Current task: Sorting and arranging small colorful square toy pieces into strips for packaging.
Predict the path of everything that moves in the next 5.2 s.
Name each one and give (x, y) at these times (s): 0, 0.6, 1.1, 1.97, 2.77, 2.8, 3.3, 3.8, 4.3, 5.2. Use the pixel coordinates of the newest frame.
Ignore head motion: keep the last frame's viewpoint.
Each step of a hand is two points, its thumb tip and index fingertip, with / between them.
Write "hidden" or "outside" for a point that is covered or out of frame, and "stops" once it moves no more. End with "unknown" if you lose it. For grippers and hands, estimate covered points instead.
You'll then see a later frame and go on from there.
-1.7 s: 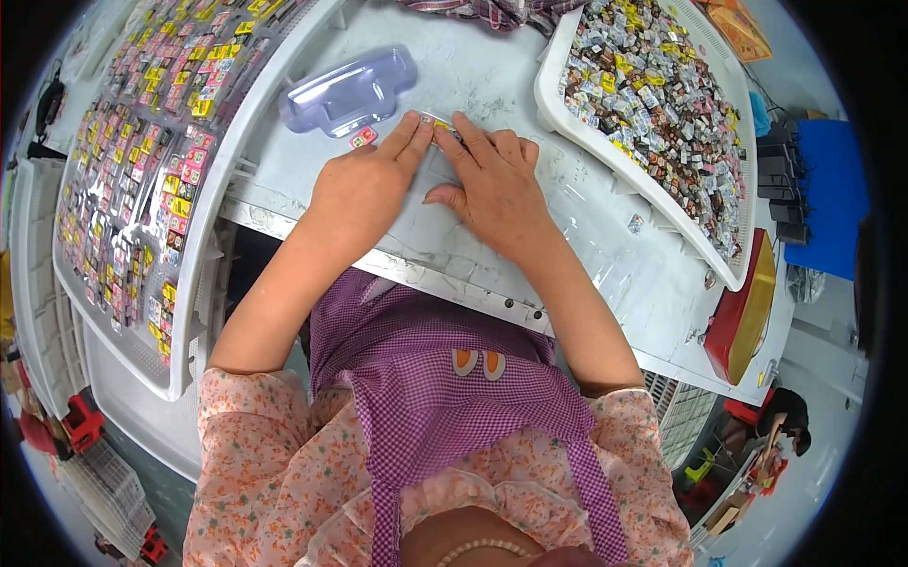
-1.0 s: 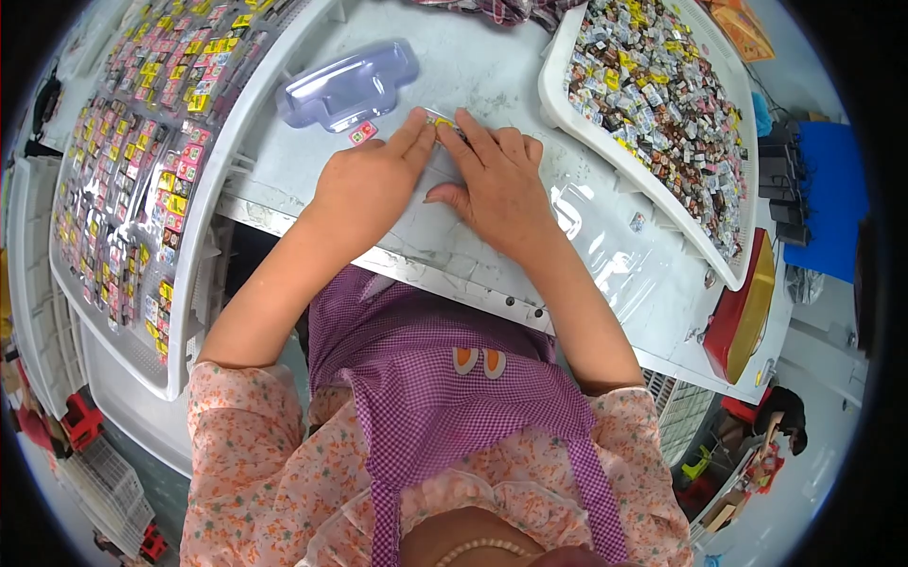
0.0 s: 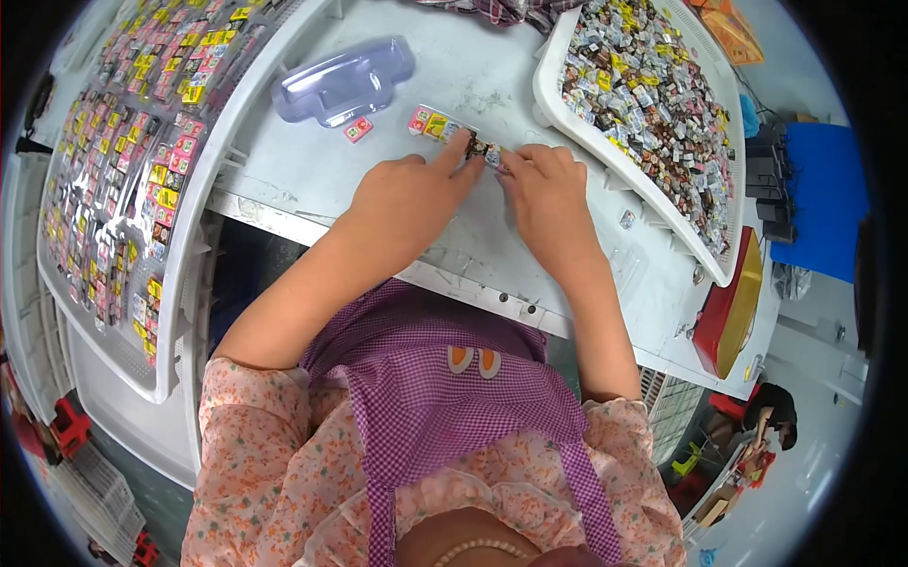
yellow square toy piece: hidden hidden (374, 179) (422, 149) (453, 157) (452, 157) (434, 158) (403, 165) (400, 164) (431, 182)
brown square toy piece: hidden hidden hidden (469, 161) (472, 161) (471, 161) (520, 171) (688, 306) (692, 282) (699, 311)
left hand: (424, 192)/(476, 159) (425, 186)/(468, 147) (393, 126)/(417, 117) (411, 150)/(425, 134) (446, 156)/(450, 139) (444, 157)/(449, 139) (418, 158)/(425, 144) (389, 162)/(395, 147) (385, 159)/(391, 146) (416, 190)/(429, 171)
right hand: (510, 184)/(503, 160) (517, 186)/(501, 159) (490, 173)/(483, 148) (483, 171)/(477, 144) (478, 174)/(476, 163) (478, 174)/(476, 163) (517, 175)/(515, 173) (683, 309)/(681, 301) (686, 284)/(692, 276) (622, 232)/(626, 215)

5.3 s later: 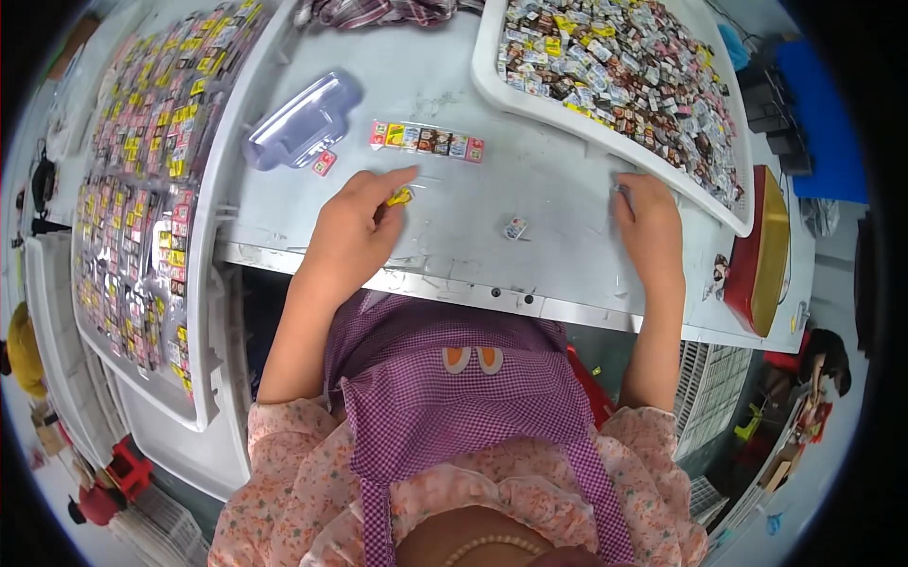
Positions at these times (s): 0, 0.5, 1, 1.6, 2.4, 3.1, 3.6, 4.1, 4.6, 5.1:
yellow square toy piece: (400, 197) (408, 202) (401, 213) (416, 179) (428, 167) hidden hidden hidden hidden (432, 174)
white-blue square toy piece: (623, 189) (526, 194) (560, 198) (501, 171) (455, 165) (487, 148) (421, 165) stops
white square toy piece: hidden hidden hidden hidden hidden hidden (355, 175) (377, 164) hidden hidden
left hand: (393, 208)/(402, 184) (391, 215)/(408, 187) (396, 227)/(412, 201) (413, 200)/(412, 171) (430, 183)/(433, 152) (416, 200)/(438, 173) (363, 187)/(361, 129) (369, 175)/(370, 148) (278, 164)/(289, 153) (339, 170)/(331, 162)
right hand: (621, 198)/(623, 180) (524, 208)/(521, 172) (574, 200)/(538, 181) (508, 185)/(497, 160) (461, 177)/(449, 155) (493, 158)/(488, 132) (421, 180)/(413, 161) (418, 208)/(415, 160) (416, 225)/(414, 153) (444, 186)/(453, 115)

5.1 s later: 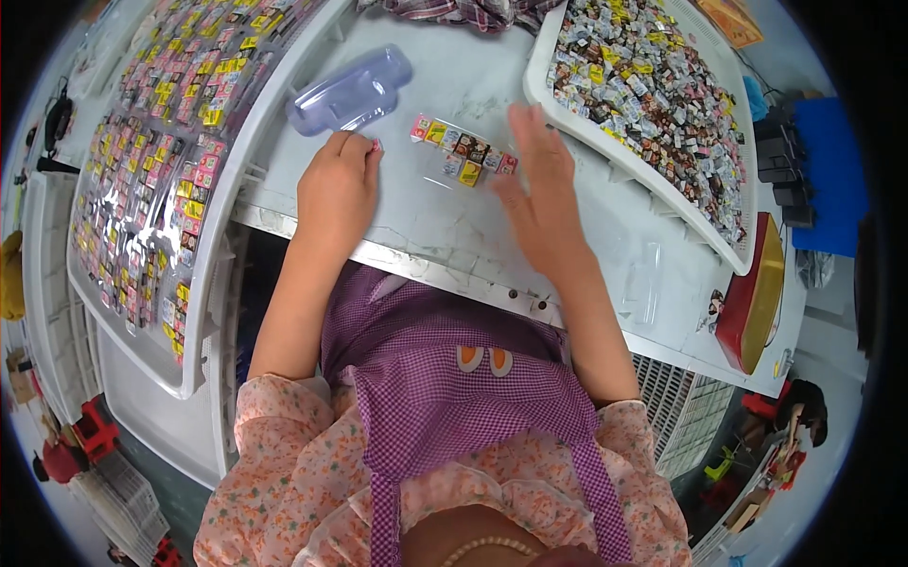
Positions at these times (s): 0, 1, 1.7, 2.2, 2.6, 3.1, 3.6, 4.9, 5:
clear blister tray with a row of colorful pieces: (464, 149) (464, 149) (464, 149) (464, 149) (466, 156) (468, 184) (361, 192) (176, 314) (176, 309)
pink square toy piece: (375, 146) (442, 172) (439, 161) (443, 167) (445, 172) (461, 208) (391, 218) hidden hidden
yellow square toy piece: (470, 173) (470, 173) (470, 173) (470, 173) (476, 178) (488, 196) (384, 164) hidden hidden
white-blue square toy piece: (453, 166) (453, 166) hidden hidden (460, 175) (476, 203) (390, 190) hidden hidden
white square toy piece: hidden hidden hidden (516, 206) (537, 200) (551, 193) (563, 187) stops
left hand: (373, 156)/(366, 147) (443, 184)/(441, 163) (373, 136)/(401, 128) (454, 190)/(459, 143) (443, 204)/(476, 123) (460, 165)/(455, 155) (319, 190)/(332, 200) (159, 351)/(176, 342) (144, 349)/(159, 336)
right hand: (477, 187)/(497, 122) (528, 170)/(525, 148) (451, 224)/(455, 154) (510, 217)/(506, 193) (529, 206)/(530, 185) (511, 208)/(505, 189) (562, 194)/(563, 175) stops

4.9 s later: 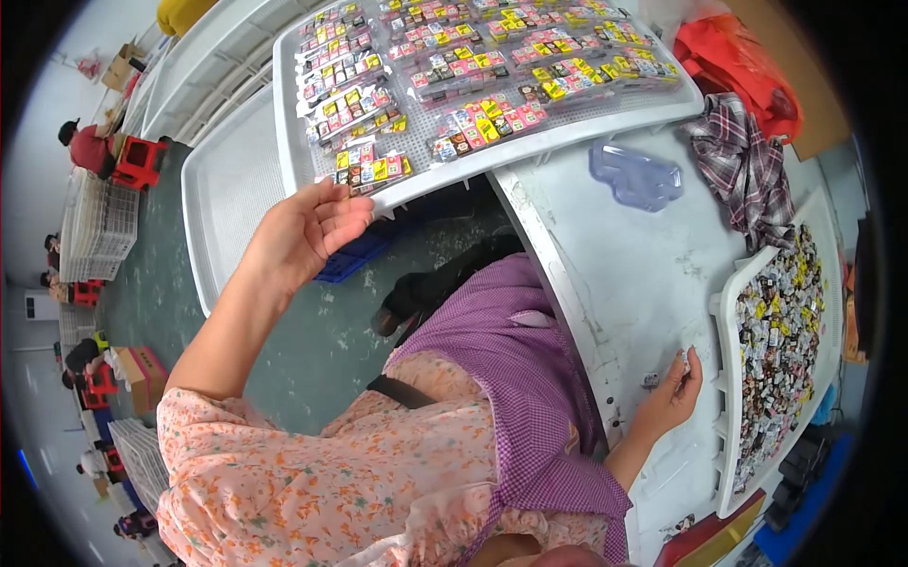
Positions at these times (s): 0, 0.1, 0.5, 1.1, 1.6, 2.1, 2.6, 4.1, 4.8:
stack of bluish clear blister trays: (636, 176) (636, 176) (636, 176) (636, 176) (640, 177) (620, 254) (607, 254) (630, 264) (636, 193)
white square toy piece: (685, 359) (686, 359) (682, 363) (666, 346) (651, 331) stops
left hand: (323, 181)/(343, 191) (316, 165)/(334, 171) (327, 183)/(324, 169) (532, 273)/(552, 256) (616, 199)/(631, 177) (585, 270)/(598, 255) (582, 279)/(610, 239) (606, 300)/(651, 225) (615, 285)/(647, 276)
right hand: (678, 363)/(689, 351) (679, 363)/(689, 351) (673, 366)/(684, 353) (629, 336)/(644, 323) (674, 370)/(696, 358) (634, 270)/(654, 246) (626, 260)/(632, 249) (658, 263)/(662, 262) (675, 298)/(680, 285)

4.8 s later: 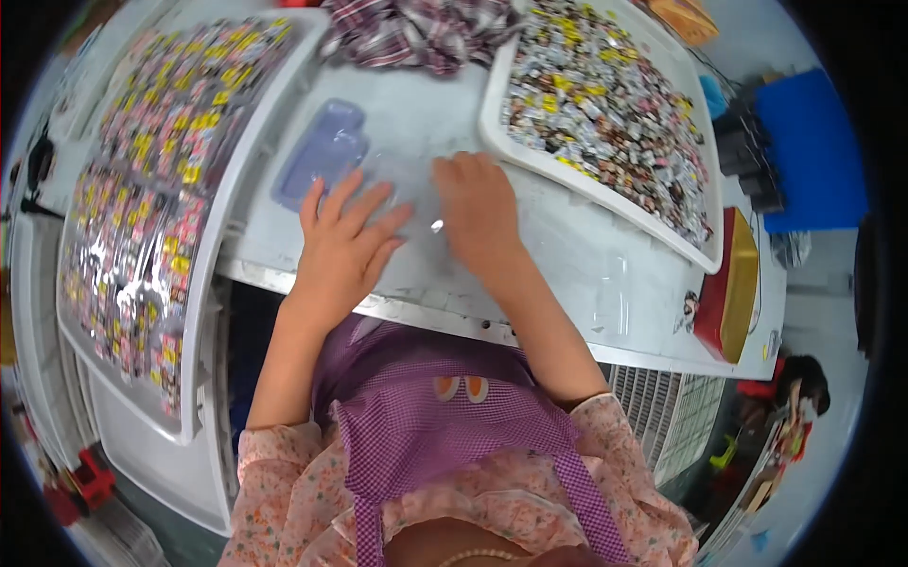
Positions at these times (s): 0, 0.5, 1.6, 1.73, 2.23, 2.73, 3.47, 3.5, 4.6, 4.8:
small bunch of square toy pieces: hidden hidden hidden hidden hidden (673, 118) (461, 174) (459, 174) (366, 236) (365, 240)
left hand: (386, 241)/(400, 206) (413, 248)/(427, 224) (521, 204)/(539, 177) (521, 204)/(539, 177) (522, 205)/(539, 182) (520, 205)/(541, 181) (428, 156)/(471, 153) (426, 158)/(469, 153) (372, 181)/(384, 171) (374, 188)/(381, 178)
right hand: (454, 184)/(447, 170) (610, 125)/(636, 109) (657, 132)/(666, 139) (653, 132)/(661, 143) (650, 125)/(653, 137) (656, 104)/(662, 121) (441, 168)/(455, 162) (440, 166)/(453, 160) (572, 219)/(545, 210) (549, 222)/(530, 210)

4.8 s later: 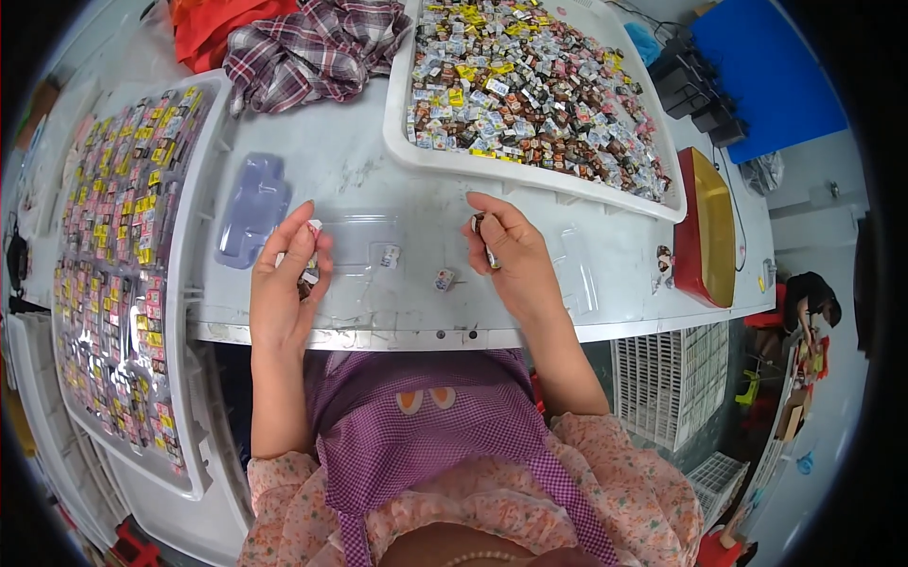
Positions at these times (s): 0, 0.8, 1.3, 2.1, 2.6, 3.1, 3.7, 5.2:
dark brown square toy piece: (478, 223) (377, 236) stops
pink square toy piece: (314, 225) (355, 238) (368, 233) stops
small bunch of square toy pieces: (308, 275) (342, 234) (343, 235) (345, 238) (379, 230) (355, 225) (370, 243) (317, 223)
pink square toy piece: hidden hidden hidden (425, 204) (417, 207) (427, 214) (422, 216) (361, 231)
left hand: (302, 225)/(311, 212) (357, 227)/(356, 219) (374, 223)/(377, 219) (344, 215)/(350, 202) (373, 240)/(375, 222) (362, 236)/(351, 226) (360, 237)/(364, 228) (309, 232)/(309, 213)
right hand: (484, 214)/(465, 206) (402, 217)/(392, 207) (407, 205)/(400, 192) (424, 198)/(413, 178) (418, 207)/(414, 186) (423, 203)/(420, 186) (418, 205)/(416, 190) (486, 149)/(491, 145)

